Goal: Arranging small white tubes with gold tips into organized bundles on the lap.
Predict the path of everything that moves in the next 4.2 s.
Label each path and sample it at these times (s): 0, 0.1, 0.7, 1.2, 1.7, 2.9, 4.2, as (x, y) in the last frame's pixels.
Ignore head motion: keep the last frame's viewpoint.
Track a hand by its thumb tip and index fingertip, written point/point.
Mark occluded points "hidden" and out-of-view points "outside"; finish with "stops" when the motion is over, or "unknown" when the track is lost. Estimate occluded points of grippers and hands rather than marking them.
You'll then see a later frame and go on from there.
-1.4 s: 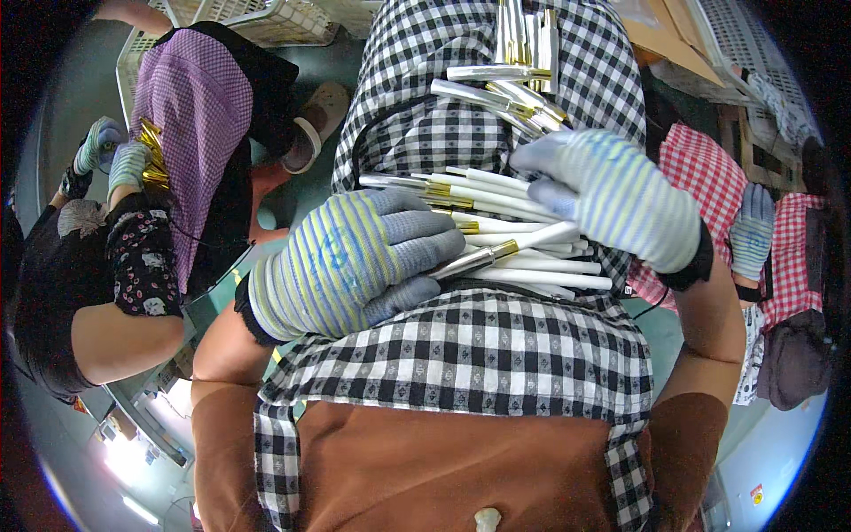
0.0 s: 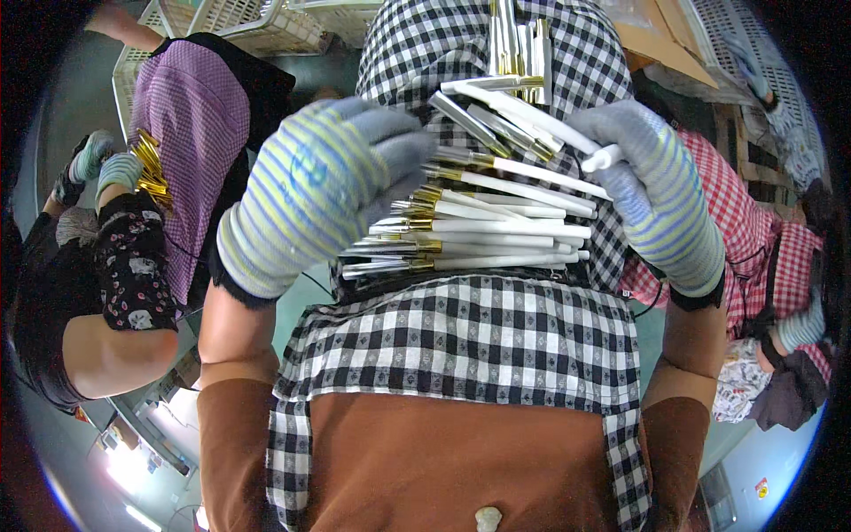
white tube with gold tip: (529, 116) (539, 103) (566, 140) (534, 175) (513, 182) hidden hidden
white tube: (601, 160) (619, 146) (660, 206) (621, 243) (599, 206) (549, 198) (647, 225)
white tube with gold tip: hidden hidden hidden hidden hidden (532, 249) (584, 145)
left hand: (411, 179)/(429, 146) (423, 146)/(447, 118) (446, 111)/(472, 90) (447, 155)/(465, 134) (451, 224)/(473, 175) (472, 263)/(490, 214) (514, 129)/(542, 101)
right hand: (588, 158)/(572, 129) (599, 151)/(584, 120) (630, 199)/(626, 161) (593, 231)/(589, 186) (576, 228)/(587, 197) (582, 213)/(565, 194) (649, 198)/(638, 145)

